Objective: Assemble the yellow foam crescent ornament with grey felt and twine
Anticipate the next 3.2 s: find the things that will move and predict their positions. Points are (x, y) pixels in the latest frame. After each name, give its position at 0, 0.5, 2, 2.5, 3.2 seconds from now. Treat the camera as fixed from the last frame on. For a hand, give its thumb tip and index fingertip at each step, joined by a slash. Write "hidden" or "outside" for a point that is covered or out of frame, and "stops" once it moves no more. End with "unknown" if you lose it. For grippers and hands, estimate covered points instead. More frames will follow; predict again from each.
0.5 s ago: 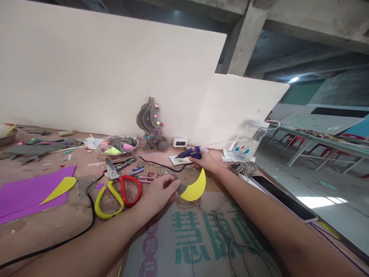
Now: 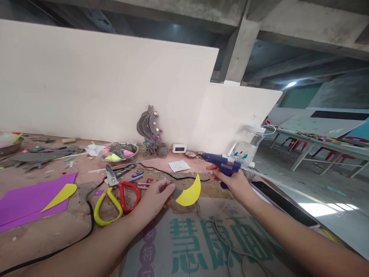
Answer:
blue hot glue gun: (222, 163) (227, 198) (209, 210) stops
right hand: (213, 169)/(210, 168) (217, 201)/(211, 199) (199, 219)/(207, 216) stops

